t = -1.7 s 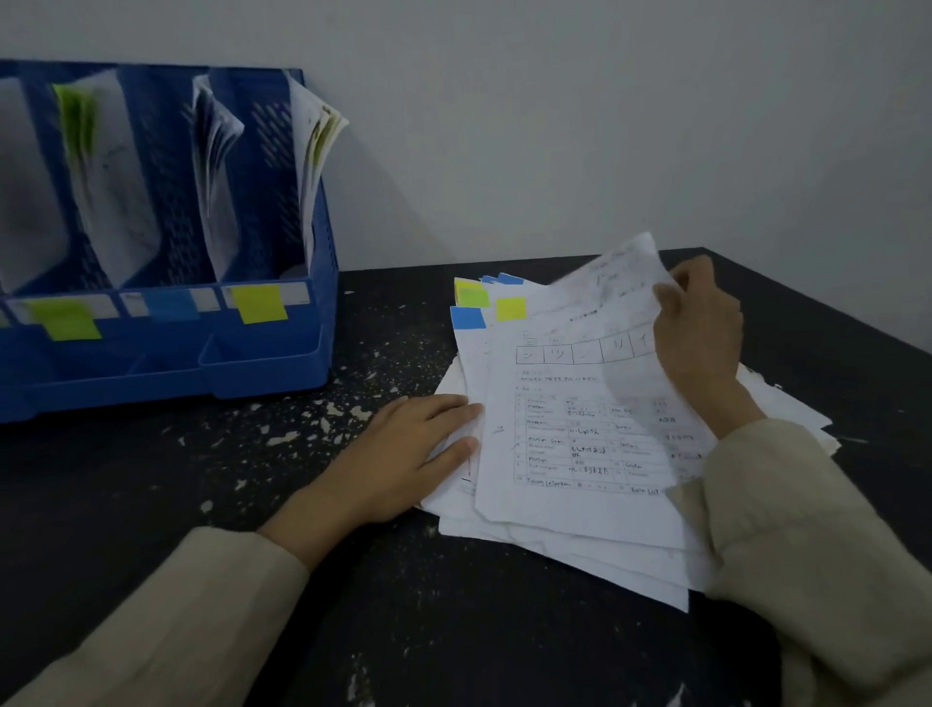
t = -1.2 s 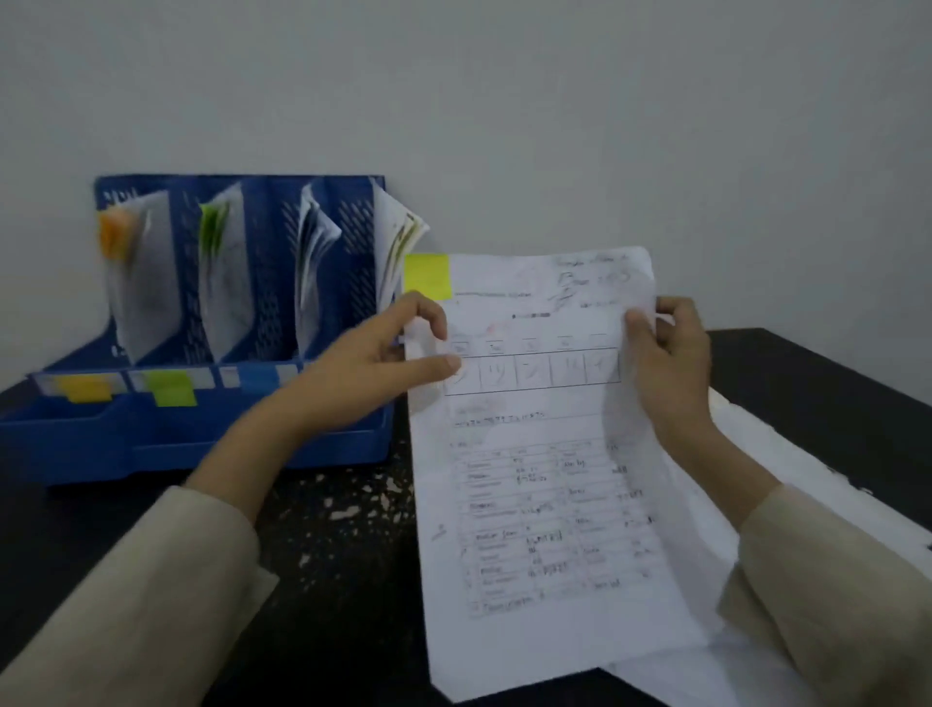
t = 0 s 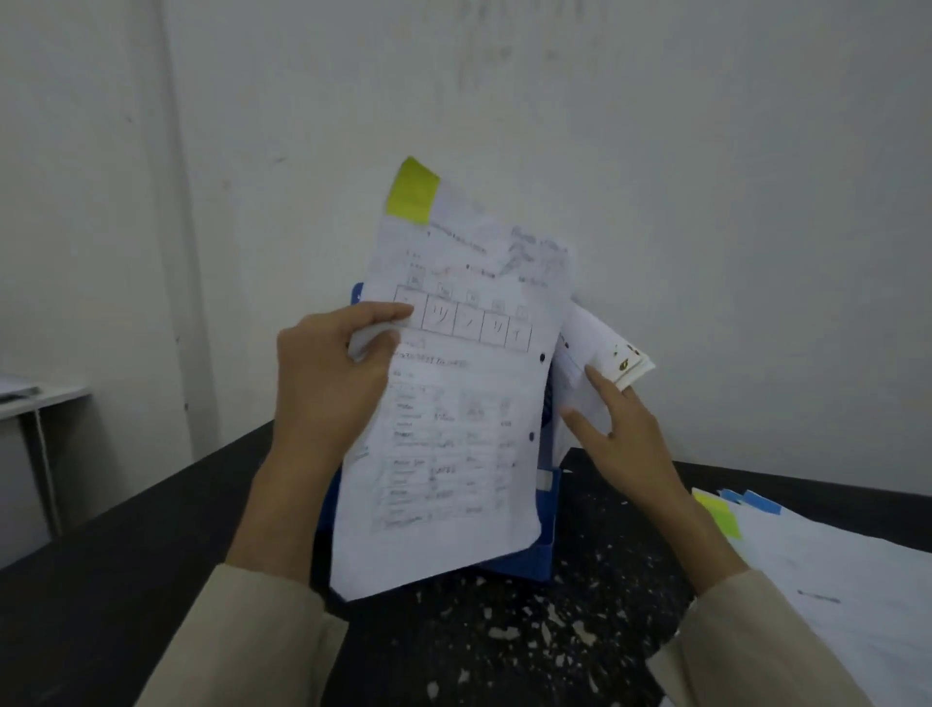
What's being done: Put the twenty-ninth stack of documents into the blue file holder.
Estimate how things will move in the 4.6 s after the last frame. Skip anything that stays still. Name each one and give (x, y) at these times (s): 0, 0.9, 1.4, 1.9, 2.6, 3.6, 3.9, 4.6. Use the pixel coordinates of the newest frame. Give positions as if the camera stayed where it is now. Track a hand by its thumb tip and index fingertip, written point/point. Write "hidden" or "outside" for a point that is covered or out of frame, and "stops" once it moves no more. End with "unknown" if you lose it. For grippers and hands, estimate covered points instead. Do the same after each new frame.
worksheet with yellow tab: (451, 391) (523, 304) (601, 289) (551, 314) (573, 316) (539, 361) (563, 365) (549, 375)
left hand: (390, 328)/(405, 296) (473, 212)/(499, 188) (552, 229)/(587, 211) (518, 264)/(514, 250) (568, 374)/(581, 311) (552, 441)/(560, 413) (565, 421)/(561, 371) (535, 451)/(538, 472)

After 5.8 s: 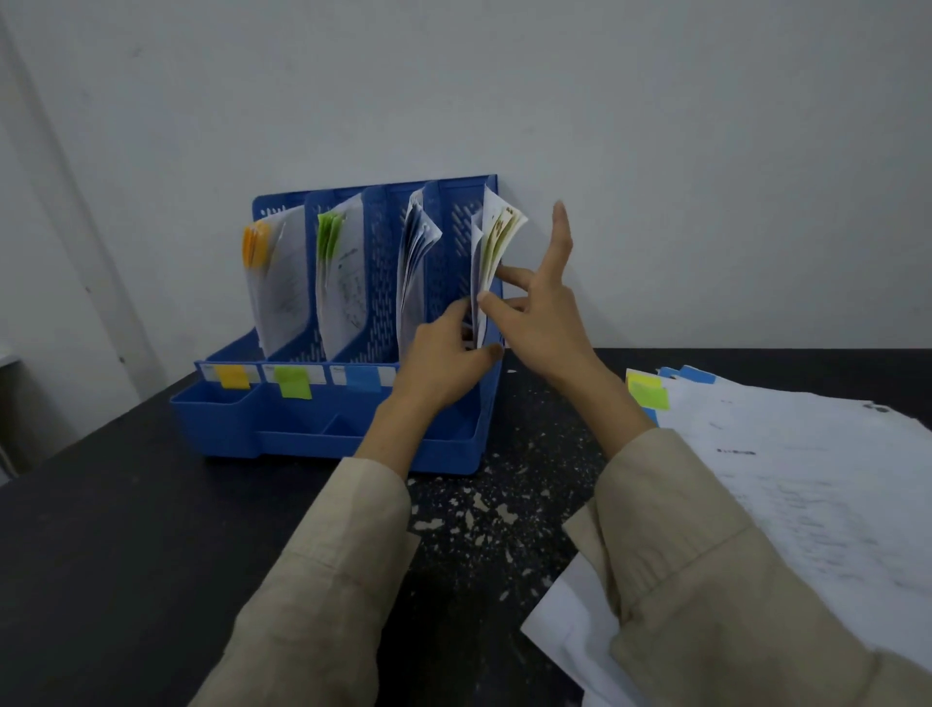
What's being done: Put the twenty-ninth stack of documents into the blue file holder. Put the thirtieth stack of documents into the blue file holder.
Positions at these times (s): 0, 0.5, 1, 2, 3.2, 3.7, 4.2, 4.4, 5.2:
worksheet with yellow tab: (478, 284) (488, 279) (473, 269) (471, 261) stops
worksheet with blue tab: (801, 525) (801, 525) (801, 525) (768, 572) (810, 447) (746, 413) (577, 339) (459, 303) (210, 237)
left hand: (501, 339)/(489, 306) (486, 348)/(494, 319) (476, 341)/(492, 322) (614, 455)/(618, 449) (617, 407)/(613, 405) (629, 393)/(614, 360) (481, 286)/(495, 271) (376, 234)/(390, 224) (75, 148)/(108, 120)
right hand: (483, 290)/(551, 201) (484, 297)/(490, 255) (479, 312)/(473, 278) (802, 443)/(840, 422) (873, 309)/(863, 267) (857, 265)/(846, 302) (723, 237)/(701, 232) (581, 259)/(576, 185) (377, 252)/(404, 235)

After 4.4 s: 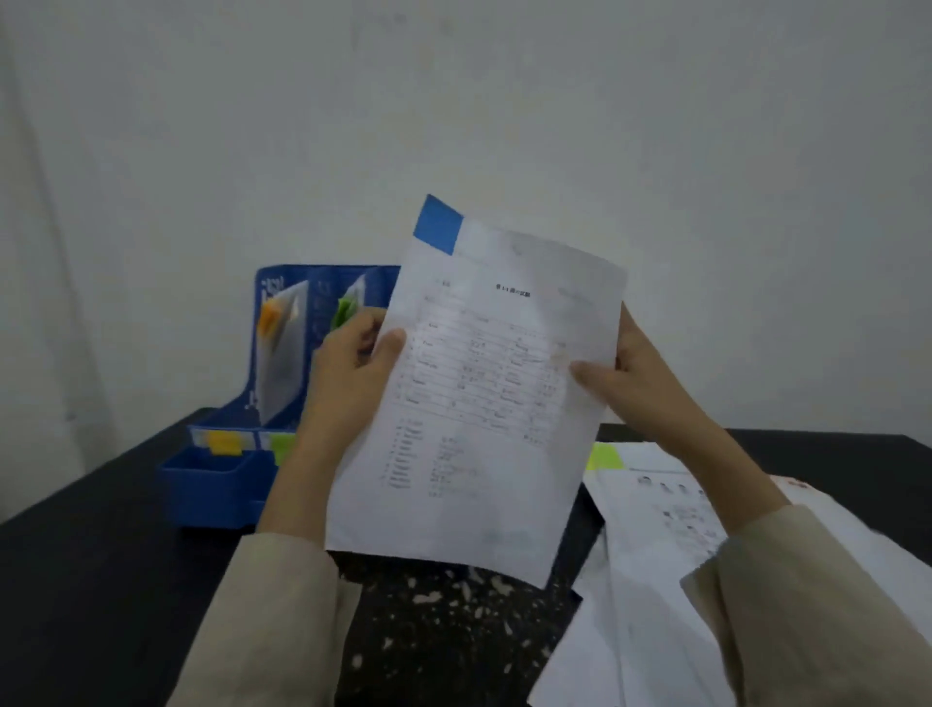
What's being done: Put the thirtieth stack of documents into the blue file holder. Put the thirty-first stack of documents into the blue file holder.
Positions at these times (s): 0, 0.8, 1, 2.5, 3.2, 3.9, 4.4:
worksheet with blue tab: (478, 394) (258, 324) (297, 318) (410, 354) (414, 340) stops
illustrated sheet with green tab: (684, 547) (684, 547) (684, 547) (684, 547) (684, 547) (684, 547) (810, 584)
left hand: (398, 326)/(411, 318) (149, 244)/(179, 221) (215, 219)/(256, 197) (414, 383)/(418, 420) (420, 410)/(389, 352) (642, 612)/(657, 574) (647, 628)/(657, 573)
right hand: (569, 357)/(567, 301) (390, 337)/(408, 320) (407, 334)/(418, 321) (422, 353)/(423, 282) (528, 413)/(502, 375) (772, 535)/(818, 535) (781, 499)/(791, 496)

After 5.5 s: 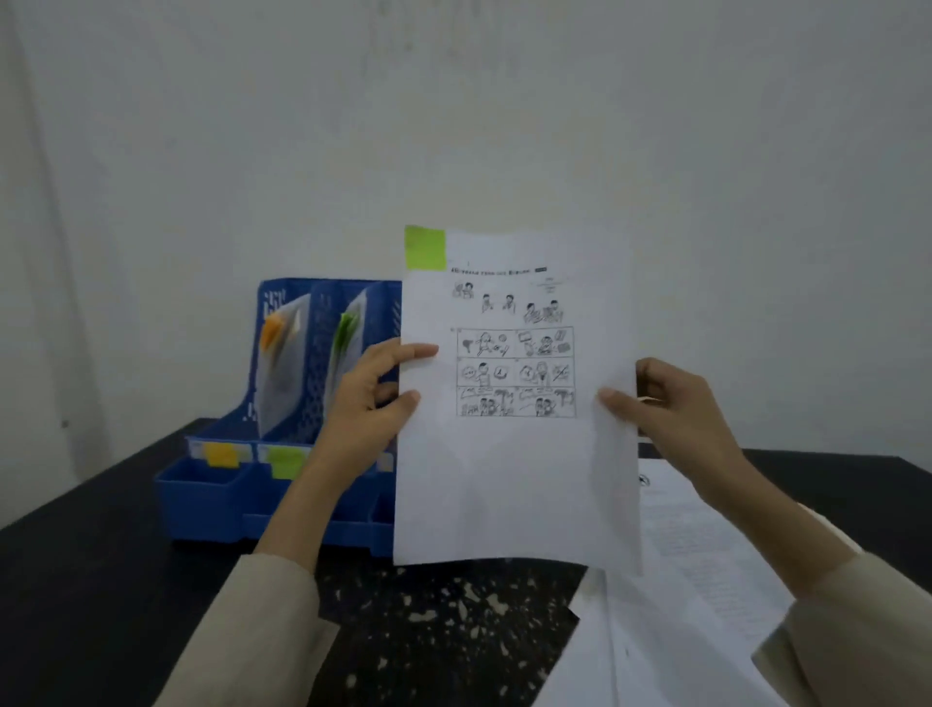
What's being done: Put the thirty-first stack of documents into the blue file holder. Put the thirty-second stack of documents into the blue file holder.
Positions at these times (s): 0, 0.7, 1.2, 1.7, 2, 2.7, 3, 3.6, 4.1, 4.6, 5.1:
illustrated sheet with green tab: (517, 396) (193, 402) (233, 355) (325, 300) (306, 302) (333, 339) (350, 325) (321, 338) (343, 351) (346, 371) (348, 365)
left hand: (412, 393)/(434, 353) (25, 426)/(53, 351) (90, 366)/(129, 301) (258, 348)/(280, 285) (246, 380)/(240, 316) (303, 349)/(307, 298) (301, 352)/(328, 293) (287, 394)/(284, 313) (323, 384)/(313, 341) (320, 431)/(325, 441) (381, 383)/(392, 381)
right hand: (602, 389)/(602, 381) (341, 344)/(337, 318) (328, 354)/(344, 315) (335, 351)/(354, 315) (349, 357)/(365, 322) (353, 357)/(360, 332) (354, 359)/(361, 330) (356, 364)/(368, 325) (357, 364)/(361, 334) (351, 369)/(355, 329) (420, 436)/(415, 371)

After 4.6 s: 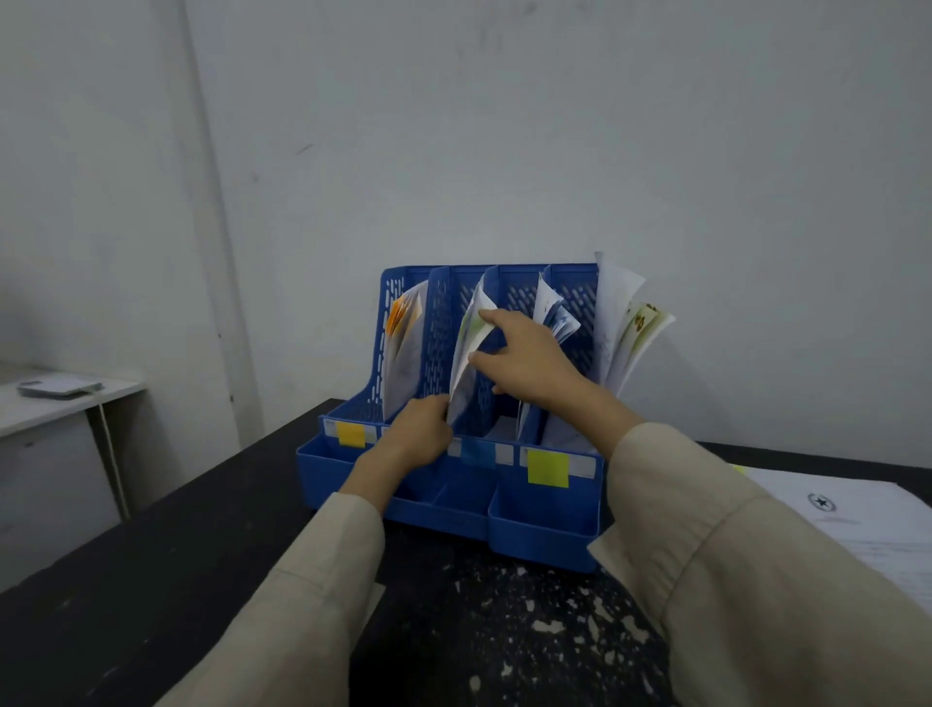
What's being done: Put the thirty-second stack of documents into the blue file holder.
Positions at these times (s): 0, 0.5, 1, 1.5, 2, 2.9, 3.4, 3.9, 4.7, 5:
emblem document with yellow tab: (866, 542) (866, 542) (866, 542) outside outside (768, 441) (492, 345) (508, 314) (571, 292) (625, 290)
left hand: (440, 418)/(445, 428) (509, 370)/(520, 368) (877, 699)/(860, 673) outside/(905, 684) outside/(879, 665) (633, 405)/(684, 358) (405, 333)/(425, 283) (425, 315)/(454, 260) (563, 214)/(580, 176) (593, 321)/(631, 242)
right hand: (474, 354)/(477, 313) (553, 430)/(546, 358) outside outside outside (875, 490)/(855, 442) (606, 388)/(604, 342) (596, 388)/(614, 343) (610, 384)/(622, 346) (608, 382)/(618, 343)

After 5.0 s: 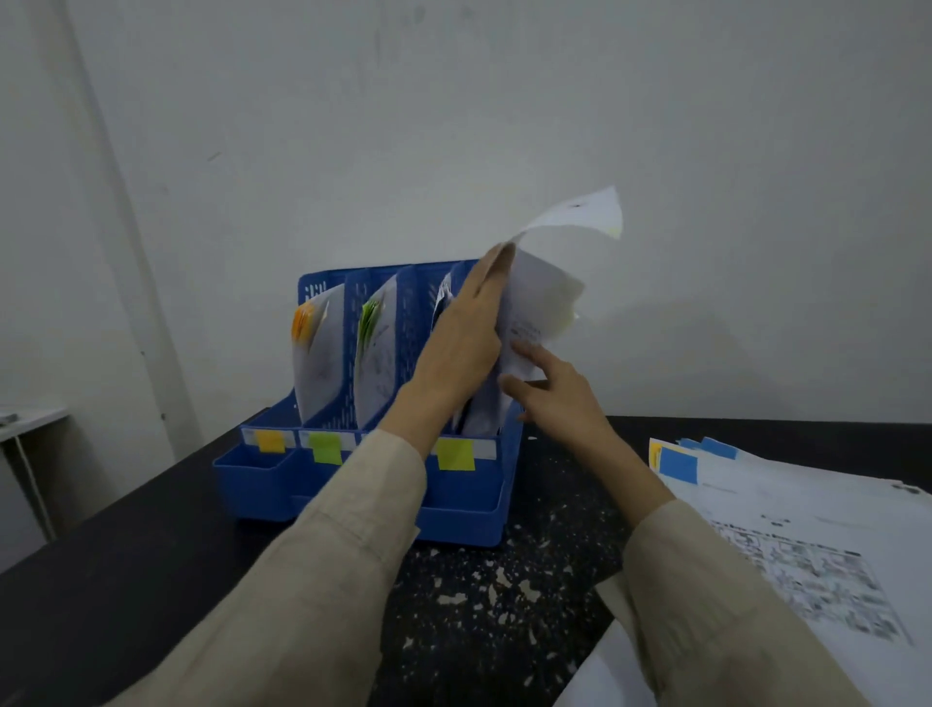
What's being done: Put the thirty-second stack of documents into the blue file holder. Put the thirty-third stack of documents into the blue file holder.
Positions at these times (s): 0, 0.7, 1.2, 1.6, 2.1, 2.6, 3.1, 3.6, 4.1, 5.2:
emblem document with yellow tab: (510, 284) (494, 332) (515, 323) (506, 330) (505, 333) (501, 341) (498, 338) (506, 345) (490, 349) (488, 352)
left hand: (478, 315)/(504, 241) (496, 399)/(496, 341) (511, 370)/(498, 343) (502, 333)/(496, 319) (499, 281)/(505, 300) (504, 255)/(475, 258) (488, 371)/(492, 385) (500, 414)/(495, 401) (475, 401)/(479, 419) (654, 551)/(674, 547)
right hand: (498, 371)/(510, 334) (517, 373)/(518, 339) (516, 364)/(539, 325) (513, 369)/(533, 298) (509, 371)/(527, 302) (510, 375)/(526, 306) (504, 378)/(522, 317) (508, 383)/(523, 323) (508, 382)/(511, 329) (791, 513)/(805, 518)

